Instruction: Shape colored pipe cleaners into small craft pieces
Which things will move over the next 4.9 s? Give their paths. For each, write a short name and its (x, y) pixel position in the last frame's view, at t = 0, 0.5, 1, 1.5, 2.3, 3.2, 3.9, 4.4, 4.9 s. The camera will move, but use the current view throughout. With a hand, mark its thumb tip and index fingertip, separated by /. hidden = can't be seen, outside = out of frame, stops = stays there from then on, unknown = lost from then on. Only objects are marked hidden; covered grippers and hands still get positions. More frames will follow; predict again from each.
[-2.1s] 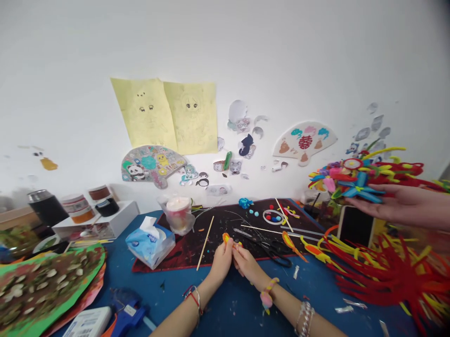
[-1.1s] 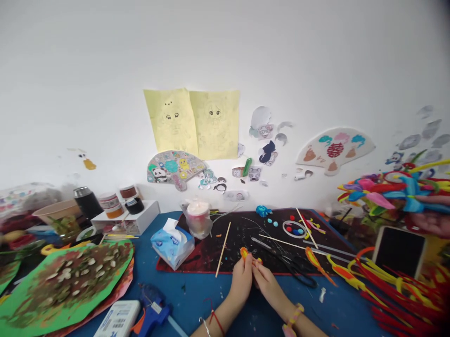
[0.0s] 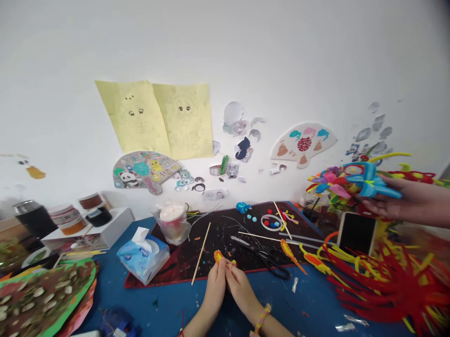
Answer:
orange and yellow pipe cleaner petal: (219, 256) (221, 259) (219, 258) (221, 254) (239, 251) (228, 267) (228, 271) (226, 272) (229, 275)
left hand: (226, 258)/(232, 266) (227, 258)/(235, 267) (223, 258)/(232, 268) (228, 256)/(233, 266) (222, 260)/(225, 274) (222, 262)/(223, 269) (223, 264)/(223, 273) (219, 263)/(224, 267) (221, 266)/(229, 262)
right hand: (225, 265)/(217, 264) (226, 267)/(223, 276) (224, 269)/(221, 276) (227, 264)/(225, 275) (240, 261)/(239, 270) (234, 270)/(234, 284) (232, 275)/(233, 289) (232, 273)/(231, 285) (235, 276)/(242, 292)

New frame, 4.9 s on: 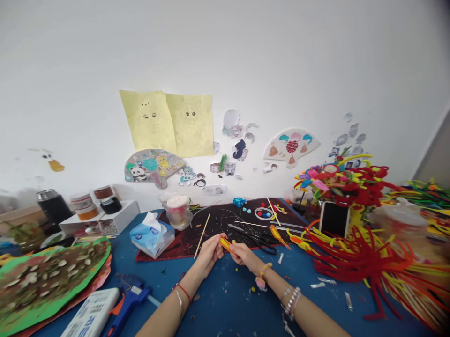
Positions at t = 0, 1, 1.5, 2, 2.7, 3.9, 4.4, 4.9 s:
orange and yellow pipe cleaner petal: (226, 244) (225, 243) (229, 247) (232, 243) (233, 257) hidden (235, 243) (233, 241)
left hand: (220, 236)/(226, 236) (217, 234)/(223, 235) (226, 241)/(228, 245) (235, 249)/(233, 256) (234, 259)/(235, 265) unknown
right hand: (231, 244)/(236, 257) (229, 246)/(231, 256) (234, 250)/(232, 252) (242, 243)/(240, 231) (241, 255)/(235, 256) unknown

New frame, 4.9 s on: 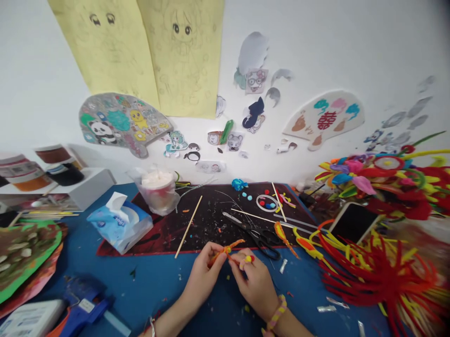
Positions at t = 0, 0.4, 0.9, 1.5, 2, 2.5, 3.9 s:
orange and yellow pipe cleaner petal: (228, 249) (231, 262) (234, 274) (225, 285) (229, 281) (223, 290) (225, 280)
left hand: (225, 254)/(224, 253) (233, 265)/(228, 263) (231, 288)/(232, 289) (228, 291)/(228, 286) (219, 284)/(225, 291) (223, 292)/(223, 287) (226, 287)/(223, 286)
right hand: (235, 264)/(230, 262) (238, 271)/(230, 265) (236, 277)/(236, 279) (235, 298)/(225, 300) (231, 285)/(230, 283) (234, 298)/(223, 300) (230, 285)/(225, 279)

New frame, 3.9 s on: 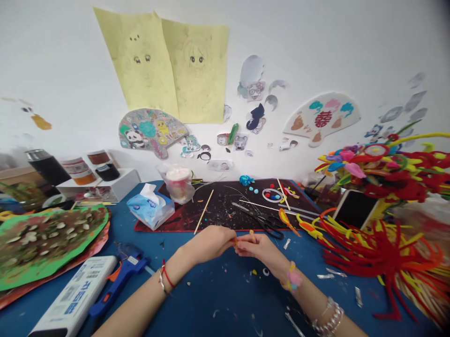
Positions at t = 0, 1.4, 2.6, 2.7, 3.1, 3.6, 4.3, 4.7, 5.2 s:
orange and yellow pipe cleaner petal: (236, 242) (235, 242) (234, 232) (234, 234) (236, 236) (238, 239) (237, 240) (234, 239) (238, 234)
left hand: (236, 243)/(234, 246) (233, 241)/(234, 242) (234, 224)/(232, 228) (234, 224)/(230, 229) (236, 231)/(235, 233) (235, 236)/(236, 238) (237, 225)/(235, 232) (237, 237)/(234, 239) (238, 237)/(230, 245)
right hand: (239, 244)/(235, 243) (241, 242)/(234, 237) (238, 240)/(236, 250) (237, 240)/(234, 251) (236, 242)/(237, 258) (237, 240)/(242, 262) (238, 241)/(234, 255) (237, 243)/(237, 255) (242, 239)/(247, 252)

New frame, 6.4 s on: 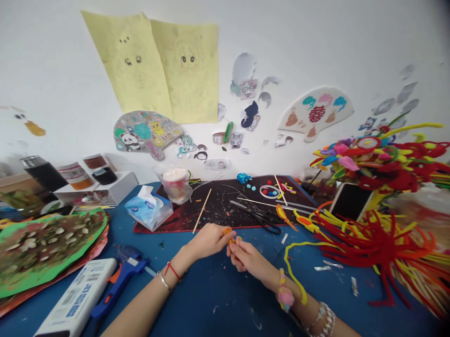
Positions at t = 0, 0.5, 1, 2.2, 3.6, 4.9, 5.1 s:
orange and yellow pipe cleaner petal: (229, 234) (230, 235) (232, 235) (224, 223) (241, 236) (244, 234) (247, 234)
left hand: (234, 235)/(227, 247) (234, 231)/(230, 246) (230, 234)/(225, 237) (232, 231)/(233, 231) (245, 239)/(245, 249) (246, 245)/(244, 254) (246, 245)/(242, 255)
right hand: (230, 243)/(230, 254) (233, 239)/(234, 253) (233, 239)/(235, 255) (238, 236)/(242, 251) (244, 229)/(247, 224) (250, 226)/(247, 224) (253, 225)/(249, 225)

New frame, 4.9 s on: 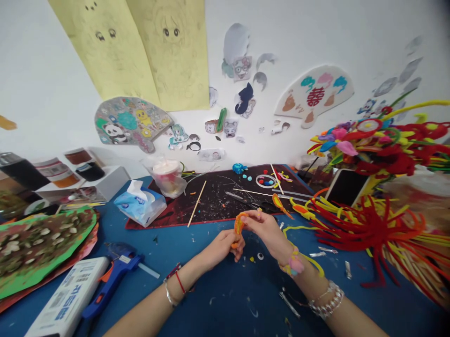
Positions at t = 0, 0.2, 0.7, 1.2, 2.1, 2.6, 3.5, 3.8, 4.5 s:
orange and yellow pipe cleaner petal: (239, 227) (242, 226) (241, 231) (241, 228) (229, 233) (227, 232) (226, 237) (225, 234) (238, 224)
left hand: (241, 237)/(239, 247) (241, 237)/(237, 247) (242, 239)/(241, 251) (246, 234)/(249, 243) (227, 234)/(227, 244) (227, 235)/(221, 246) (226, 239)/(225, 248) (228, 230)/(228, 248) (232, 222)/(233, 243)
right hand: (245, 217)/(242, 215) (248, 216)/(244, 217) (247, 218)/(237, 213) (242, 221)/(234, 219) (239, 229)/(236, 237) (236, 233)/(240, 236) (232, 239)/(237, 250) (236, 234)/(236, 238) (249, 223)/(244, 227)

